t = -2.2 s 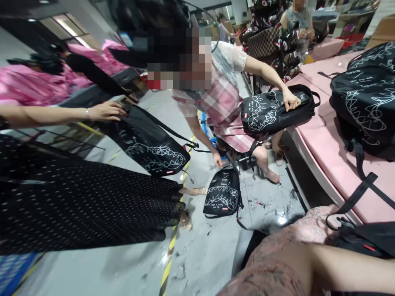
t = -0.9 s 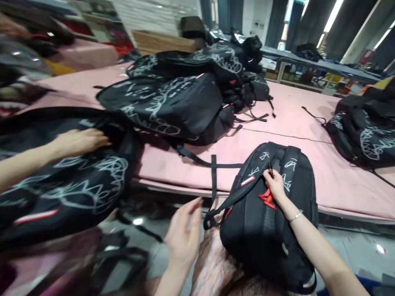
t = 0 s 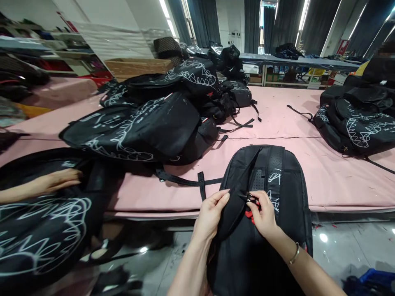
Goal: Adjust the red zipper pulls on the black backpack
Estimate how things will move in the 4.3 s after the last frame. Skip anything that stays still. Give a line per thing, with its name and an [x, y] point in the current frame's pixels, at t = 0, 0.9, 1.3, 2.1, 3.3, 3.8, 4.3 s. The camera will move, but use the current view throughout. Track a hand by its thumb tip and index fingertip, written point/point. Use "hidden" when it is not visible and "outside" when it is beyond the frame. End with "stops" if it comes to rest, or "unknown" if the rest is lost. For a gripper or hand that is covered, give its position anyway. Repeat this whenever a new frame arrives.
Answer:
black backpack with white doodles: [260, 224] [259, 226] [257, 225] [254, 227] [247, 231] stops
thread snips with red ribbon: [251, 201] [249, 193] [251, 192] [255, 205] [251, 199] [247, 198] [245, 199]
left hand: [232, 196]/[233, 191] [228, 198]/[230, 192] [228, 198]/[231, 194] [239, 228]/[230, 216] [230, 228]/[231, 206] stops
right hand: [252, 202]/[249, 195] [249, 195]/[248, 189] [251, 191]/[249, 188] [246, 205]/[252, 204] [250, 199]/[248, 195] [244, 200]/[243, 197] [243, 200]/[243, 200]

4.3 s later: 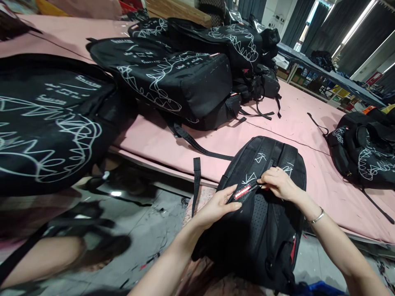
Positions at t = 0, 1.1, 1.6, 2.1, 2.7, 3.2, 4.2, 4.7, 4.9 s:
black backpack with white doodles: [256, 212] [257, 214] [260, 215] [262, 216] [263, 215] [263, 214] [263, 211] stops
thread snips with red ribbon: [263, 185] [262, 198] [264, 206] [270, 209] [273, 209] [280, 206] [277, 205] stops
left hand: [243, 205]/[245, 186] [247, 207]/[248, 183] [257, 208]/[256, 184] [262, 206]/[259, 183] [266, 207]/[261, 184] [263, 201]/[258, 189] [258, 200]/[254, 190] stops
right hand: [261, 184]/[259, 185] [264, 200]/[260, 196] [267, 208]/[262, 200] [274, 213]/[270, 204] [276, 212]/[271, 203] [278, 204]/[276, 200] [272, 203]/[271, 202] stops

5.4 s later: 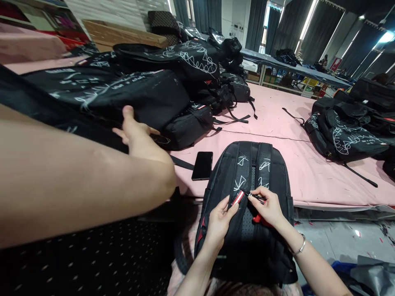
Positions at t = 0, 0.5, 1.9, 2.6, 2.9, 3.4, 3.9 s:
thread snips with red ribbon: [258, 198] [259, 184] [254, 177] [254, 178] [254, 180] [249, 186] [250, 187]
right hand: [251, 197]/[251, 197] [254, 190]/[254, 187] [247, 189]/[245, 185] [249, 188]/[247, 185] [247, 192]/[246, 188] [243, 198]/[242, 195] [244, 197]/[242, 194]

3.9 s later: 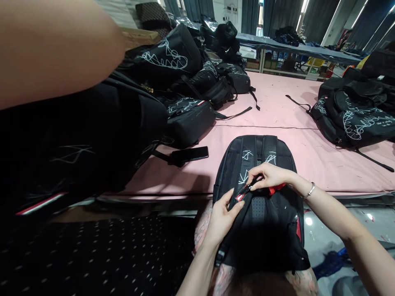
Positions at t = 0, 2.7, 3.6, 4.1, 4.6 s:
black backpack with white doodles: [259, 204] [261, 208] [267, 201] [270, 201] [271, 198]
thread snips with red ribbon: [256, 181] [299, 217] [310, 220] [309, 220] [303, 233]
left hand: [246, 201]/[241, 187] [209, 217]/[212, 211] [218, 254]/[211, 238] unknown
right hand: [250, 192]/[249, 188] [291, 213]/[292, 212] [306, 213]/[304, 225] [305, 211]/[303, 221] [298, 229]/[296, 233]

